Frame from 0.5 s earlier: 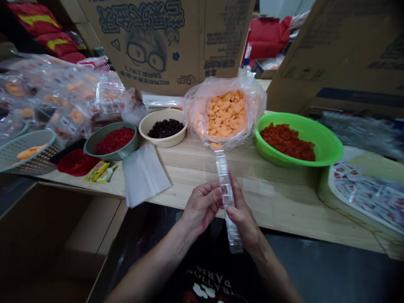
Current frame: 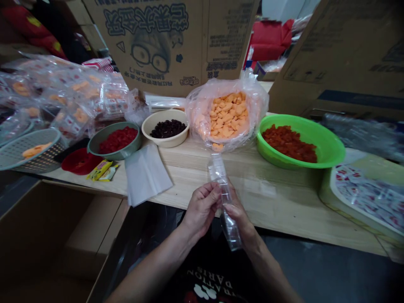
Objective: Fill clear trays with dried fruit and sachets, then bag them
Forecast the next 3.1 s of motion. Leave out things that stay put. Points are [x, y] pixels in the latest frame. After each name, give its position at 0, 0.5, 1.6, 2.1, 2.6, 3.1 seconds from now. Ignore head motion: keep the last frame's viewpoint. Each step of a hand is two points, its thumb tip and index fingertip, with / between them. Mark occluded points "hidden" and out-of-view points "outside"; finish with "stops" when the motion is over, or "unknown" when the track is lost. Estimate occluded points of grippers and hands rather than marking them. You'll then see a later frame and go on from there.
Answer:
stack of clear plastic trays: [225, 203] [283, 189] [295, 201] [309, 200] [249, 211] [229, 205]
single clear plastic tray: hidden [186, 182] [204, 180] [223, 185] [211, 181] [211, 181]
left hand: [227, 189]/[225, 193] [168, 179]/[166, 179] [229, 210]/[227, 197] [242, 216]/[245, 206] [252, 203]/[242, 201] [232, 189]/[231, 196]
right hand: [222, 202]/[219, 174] [283, 186]/[281, 168] [290, 205]/[297, 188] [305, 194]/[302, 178] [248, 214]/[236, 182] [232, 204]/[225, 173]

